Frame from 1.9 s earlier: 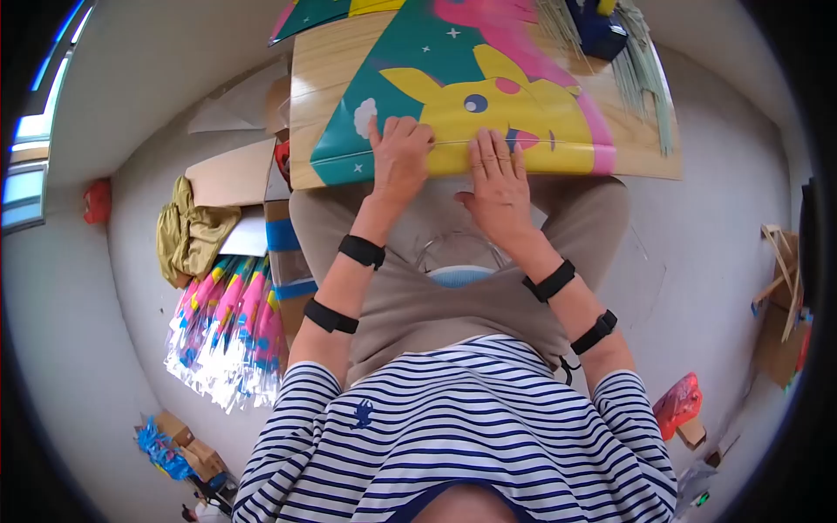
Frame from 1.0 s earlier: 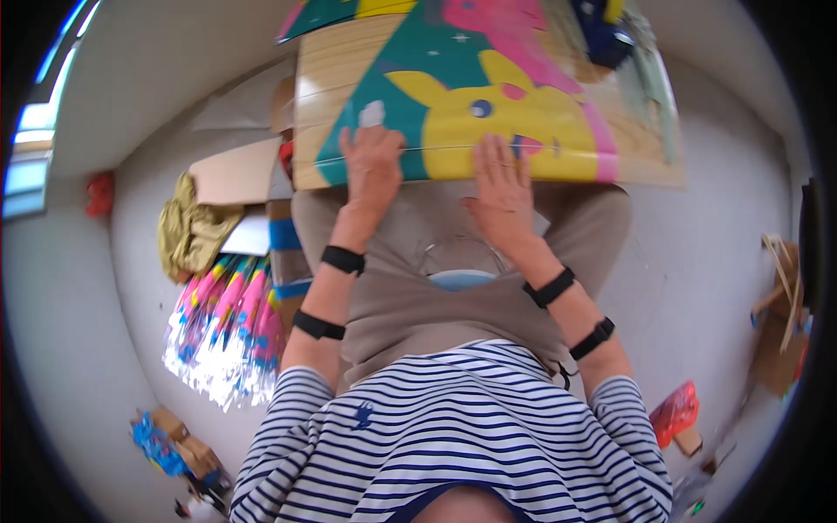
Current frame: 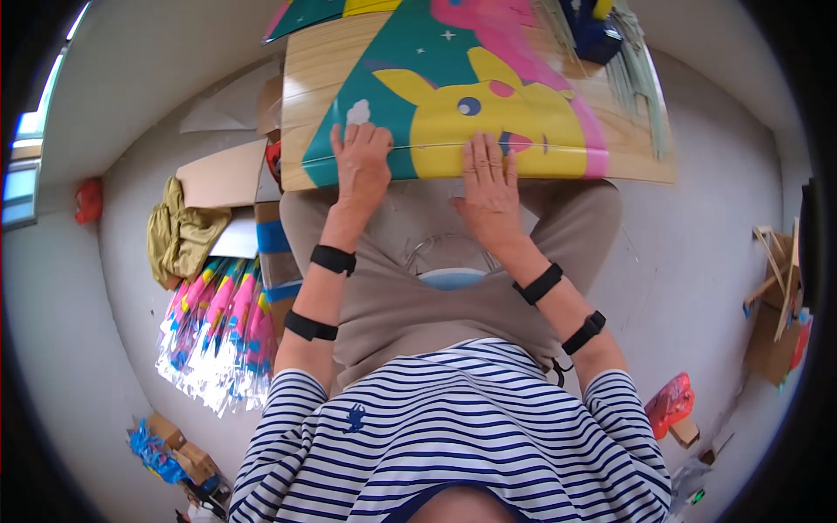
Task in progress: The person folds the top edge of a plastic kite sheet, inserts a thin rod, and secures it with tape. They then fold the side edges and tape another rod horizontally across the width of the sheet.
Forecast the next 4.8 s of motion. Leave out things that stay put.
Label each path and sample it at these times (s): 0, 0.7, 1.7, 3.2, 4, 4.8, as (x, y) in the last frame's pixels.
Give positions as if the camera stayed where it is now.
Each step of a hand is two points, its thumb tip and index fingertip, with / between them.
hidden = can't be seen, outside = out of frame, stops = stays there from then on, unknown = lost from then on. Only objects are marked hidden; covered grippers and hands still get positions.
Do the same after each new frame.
left hand: (383, 147)/(389, 145) (382, 146)/(388, 146) (411, 146)/(409, 145) (410, 145)/(411, 144) (407, 184)/(410, 181) (439, 167)/(442, 163)

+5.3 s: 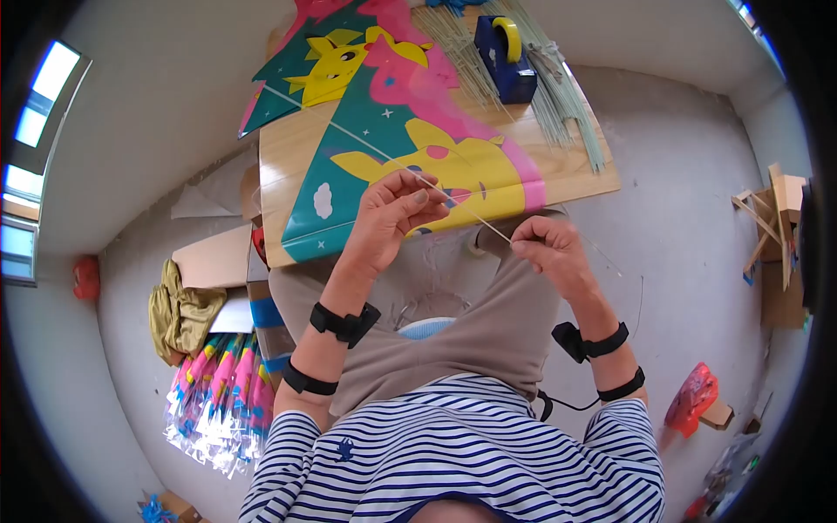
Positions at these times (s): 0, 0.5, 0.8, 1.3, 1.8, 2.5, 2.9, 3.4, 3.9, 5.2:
thin pale rod: (416, 175) (401, 181) (402, 181) (394, 198) (387, 212) (514, 216) (567, 225) (567, 217) (565, 203) (583, 152)
strip of clear tape: hidden hidden hidden hidden (524, 70) (607, 206) (585, 243) (589, 234) (576, 208) (583, 165)
left hand: (422, 191)/(427, 178) (401, 187)/(409, 183) (397, 185)/(402, 183) (383, 191)/(384, 191) (385, 209)/(384, 213) (514, 213)/(515, 216) (562, 213)/(565, 215) (561, 195)/(563, 197) (560, 194)/(561, 195) (517, 79)/(514, 82)
right hand: (517, 246)/(516, 246) (513, 253)/(513, 253) (512, 254)/(512, 253) (523, 170)/(522, 172) (523, 66)/(527, 68) (636, 285)/(632, 291) (615, 334)/(613, 334) (606, 335)/(605, 323) (605, 334)/(604, 324) (591, 322)/(592, 314)

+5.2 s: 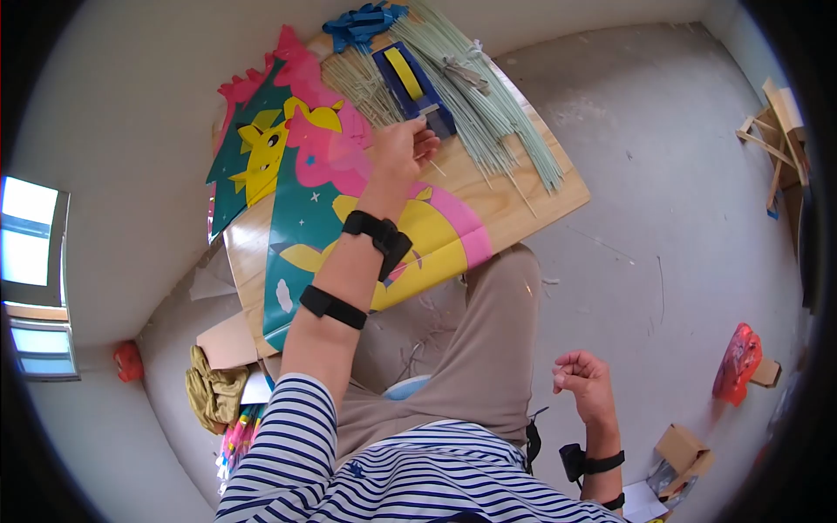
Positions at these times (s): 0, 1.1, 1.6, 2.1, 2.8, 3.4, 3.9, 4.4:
thin pale rod: (514, 187) (488, 197) (290, 327) (276, 353) (296, 334) (326, 306) (327, 305) (333, 300)
strip of clear tape: (517, 203) (490, 207) (287, 328) (270, 355) (291, 335) (323, 307) (324, 306) (330, 302)
left hand: (421, 120)/(420, 124) (315, 121)/(309, 115) (149, 323)/(146, 321) (183, 381)/(178, 379) (215, 363)/(210, 361) (252, 339)/(248, 337) stops
right hand: (560, 376)/(560, 368) (566, 352)/(569, 349) (492, 333)/(492, 323) (409, 293)/(404, 286) (417, 255)/(419, 254) (431, 242)/(431, 243) (434, 247)/(432, 242) (444, 243)/(434, 223)

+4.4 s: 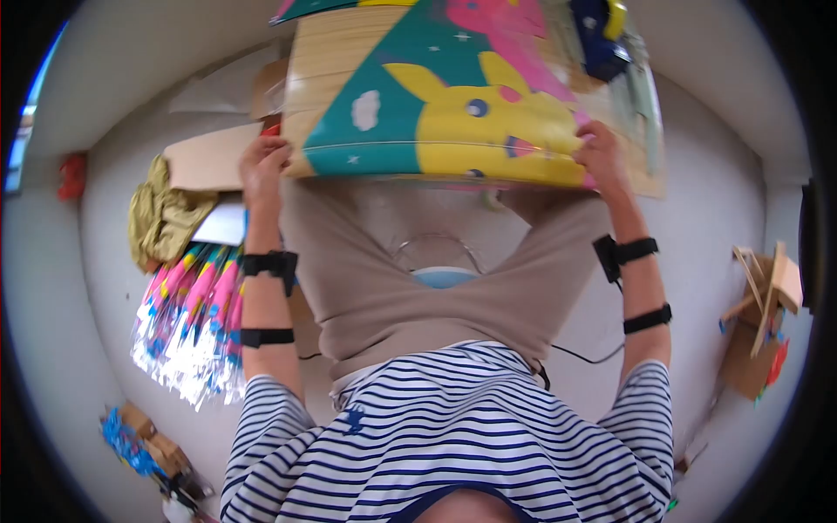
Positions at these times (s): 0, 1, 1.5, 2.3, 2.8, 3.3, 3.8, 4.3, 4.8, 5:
left hand: (287, 147)/(285, 141) (294, 145)/(286, 140) (294, 148)/(285, 141) (295, 147)/(287, 141) (292, 148)/(286, 140) (293, 148)/(287, 140) (294, 147)/(287, 139) (295, 147)/(285, 142) (288, 147)/(279, 148) (307, 153)/(290, 140)

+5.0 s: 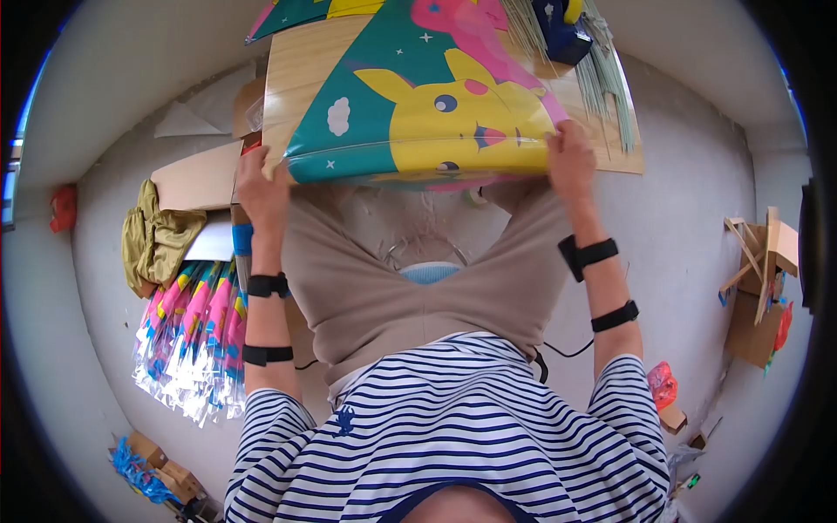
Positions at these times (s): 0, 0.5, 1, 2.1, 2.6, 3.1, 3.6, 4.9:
Pikachu plastic kite sheet: (435, 103) (432, 103) (434, 103) (436, 104) (436, 104) (434, 103) (436, 104) (387, 114)
thin pale rod: (416, 140) (399, 139) (416, 137) (437, 140) (429, 138) (407, 140) (399, 140) (359, 144)
strip of clear tape: (411, 140) (391, 139) (411, 137) (432, 140) (424, 138) (402, 140) (394, 140) (354, 144)
left hand: (286, 162)/(269, 151) (390, 201)/(375, 141) (303, 204)/(266, 155) (368, 206)/(365, 143) (366, 205)/(362, 143) (386, 203)/(377, 139) (353, 203)/(340, 143) (290, 170)/(292, 177)
right hand: (546, 137)/(556, 128) (389, 192)/(394, 138) (391, 194)/(399, 137) (541, 164)/(575, 140) (467, 187)/(495, 144) (399, 180)/(414, 130) (516, 163)/(540, 133) (296, 139)/(289, 133)

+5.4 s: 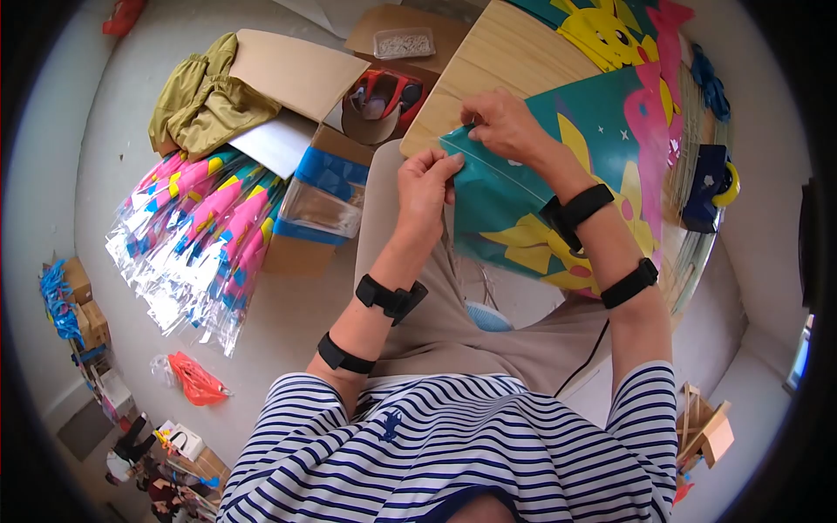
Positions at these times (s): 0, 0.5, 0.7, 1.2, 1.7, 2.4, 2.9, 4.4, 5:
Pikachu plastic kite sheet: (569, 177) (579, 172) (565, 189) (570, 194) (575, 198) (575, 209) (656, 302) (751, 307) (690, 334)
thin pale rod: (534, 195) (539, 201) (542, 205) (562, 220) (562, 224) (566, 221) (667, 310) hidden hidden
strip of clear tape: (528, 191) (534, 197) (537, 199) (557, 214) (557, 218) (562, 216) (666, 305) hidden hidden
left hand: (460, 155)/(455, 166) (479, 157)/(474, 161) (471, 165)/(468, 166) (466, 137)/(461, 119) (474, 133)/(474, 130) (472, 144)/(483, 146) (630, 211)/(651, 193) unknown
right hand: (475, 133)/(471, 122) (474, 129)/(466, 117) (469, 120)/(457, 112) (495, 136)/(493, 130) (498, 142)/(495, 133) (490, 131)/(493, 134) (713, 260)/(713, 251) (611, 247)/(619, 240) (675, 387)/(722, 375)

